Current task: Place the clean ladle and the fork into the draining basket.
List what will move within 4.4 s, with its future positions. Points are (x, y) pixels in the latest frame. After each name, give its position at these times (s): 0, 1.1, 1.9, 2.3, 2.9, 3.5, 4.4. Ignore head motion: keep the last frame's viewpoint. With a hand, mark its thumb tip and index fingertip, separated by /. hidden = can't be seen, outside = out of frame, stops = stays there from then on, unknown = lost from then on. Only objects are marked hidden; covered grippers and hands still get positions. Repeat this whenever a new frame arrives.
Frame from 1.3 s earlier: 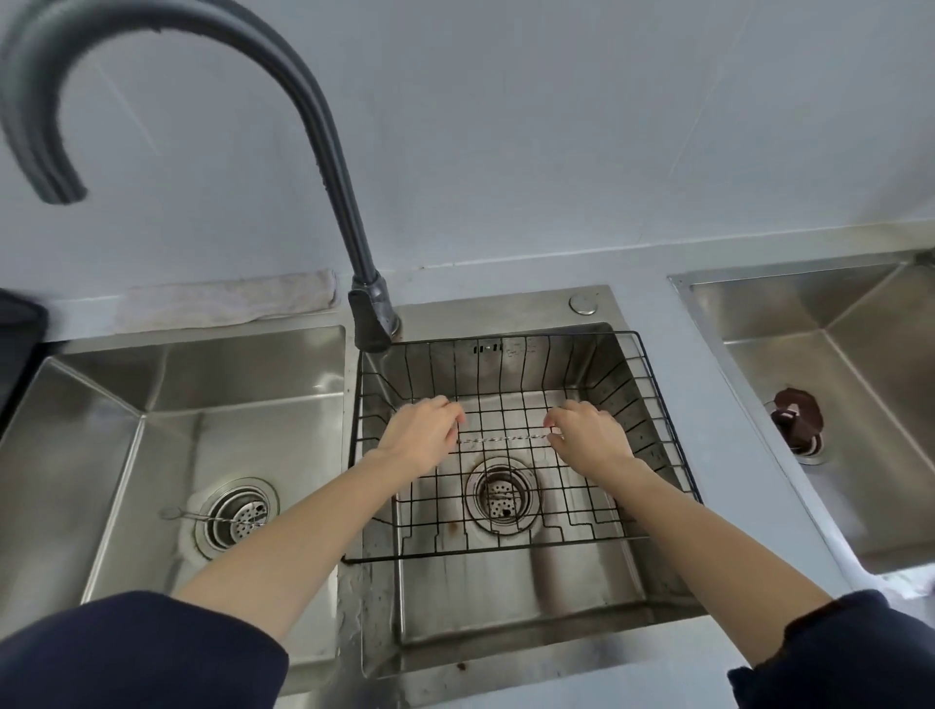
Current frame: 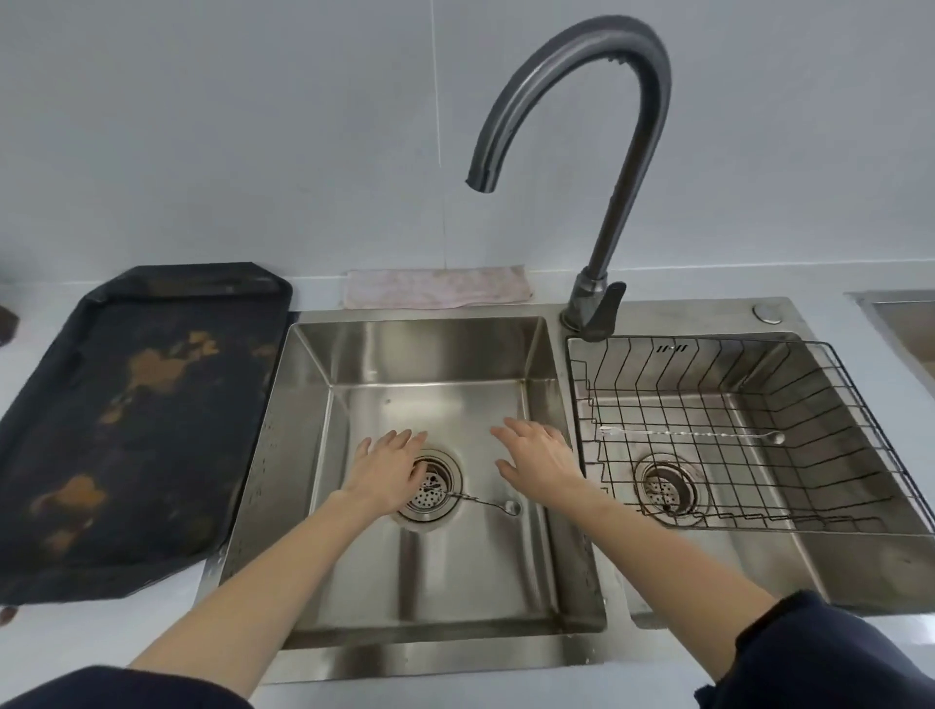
long twisted metal spoon with fork end: (443, 493) (434, 489) (430, 458) (475, 442) (651, 451) (722, 448) (701, 469)
left hand: (424, 456)/(424, 422) (415, 482)/(422, 476) (409, 450)/(412, 447) (434, 438)/(440, 432) (594, 443)/(594, 438) (664, 440)/(667, 439) (645, 458)/(649, 462)
right hand: (497, 453)/(490, 416) (478, 485)/(472, 480) (485, 447)/(469, 438) (535, 441)/(522, 430) (720, 440)/(703, 431) (778, 436)/(765, 434) (760, 460)/(744, 460)

